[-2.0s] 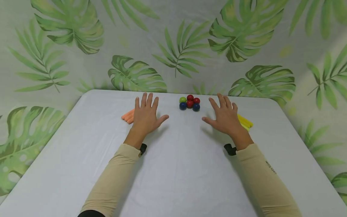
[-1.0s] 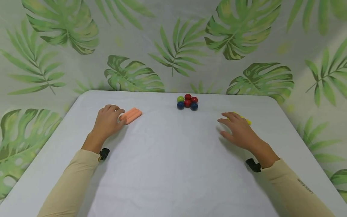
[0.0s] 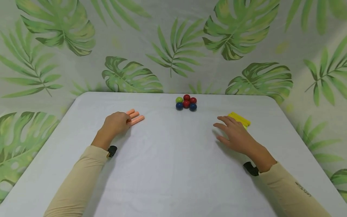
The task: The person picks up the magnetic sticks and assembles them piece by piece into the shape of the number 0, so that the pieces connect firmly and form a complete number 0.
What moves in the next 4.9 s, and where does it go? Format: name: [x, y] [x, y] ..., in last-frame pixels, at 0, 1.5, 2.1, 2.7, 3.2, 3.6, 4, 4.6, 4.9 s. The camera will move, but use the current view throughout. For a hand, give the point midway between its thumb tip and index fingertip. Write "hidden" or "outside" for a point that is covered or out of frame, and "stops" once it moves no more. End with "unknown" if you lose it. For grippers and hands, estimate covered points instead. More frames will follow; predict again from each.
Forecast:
blue magnetic ball: [193, 107] [193, 107] [193, 107] [196, 108] [199, 111] [205, 112] [205, 113] [205, 116] [204, 116]
right hand: [217, 131] [212, 129] [208, 115] [197, 108] [200, 110] [206, 112] [205, 112] [206, 115] [205, 115]

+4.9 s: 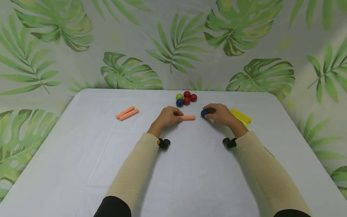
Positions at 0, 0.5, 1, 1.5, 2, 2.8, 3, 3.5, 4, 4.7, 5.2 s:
blue magnetic ball: [179, 103] [179, 103] [179, 103] [179, 103] [179, 103] [179, 103] [179, 103] [179, 103] [176, 103] [172, 104] [169, 105]
left hand: [185, 118] [185, 118] [186, 116] [188, 114] [190, 114] [182, 106] [177, 103] [180, 102] [180, 103] [175, 103] [174, 104]

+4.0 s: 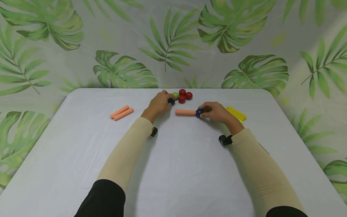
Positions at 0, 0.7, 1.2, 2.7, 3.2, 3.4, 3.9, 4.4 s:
blue magnetic ball: [171, 101] [167, 102] [164, 103] [160, 109] [164, 111] [167, 111] [171, 113] [171, 113]
left hand: [175, 102] [170, 101] [169, 102] [164, 108] [168, 110] [170, 111] [174, 113] [174, 112]

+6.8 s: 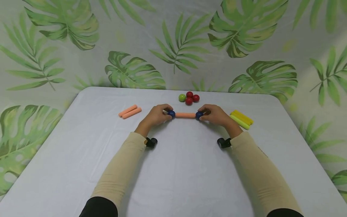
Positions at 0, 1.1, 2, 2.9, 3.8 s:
orange magnetic stick: [132, 113] [132, 113] [136, 121] [145, 128] [167, 125]
left hand: [175, 114] [142, 108] [141, 117] [149, 125] [170, 119]

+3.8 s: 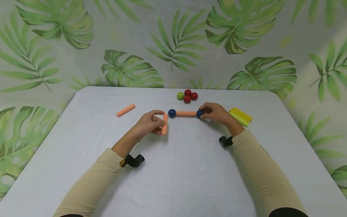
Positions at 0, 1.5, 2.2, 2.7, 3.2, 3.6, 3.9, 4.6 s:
orange magnetic stick: [165, 124] [172, 120] [172, 121] [173, 125] stops
left hand: [168, 118] [175, 115] [175, 116] [170, 119] [166, 115] [170, 112] [174, 111] [175, 110]

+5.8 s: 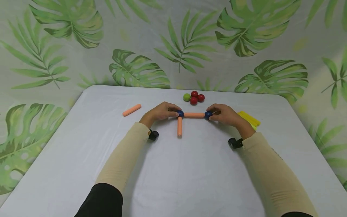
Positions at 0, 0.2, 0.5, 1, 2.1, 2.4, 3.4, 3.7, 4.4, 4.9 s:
red magnetic ball: [194, 101] [194, 101] [194, 101] [194, 103] [197, 106] [203, 108] [194, 140] [192, 143] [185, 146] [183, 143]
right hand: [210, 114] [210, 111] [205, 103] [197, 103] [197, 106] [202, 109] [195, 140] [194, 142] [187, 145] [186, 143]

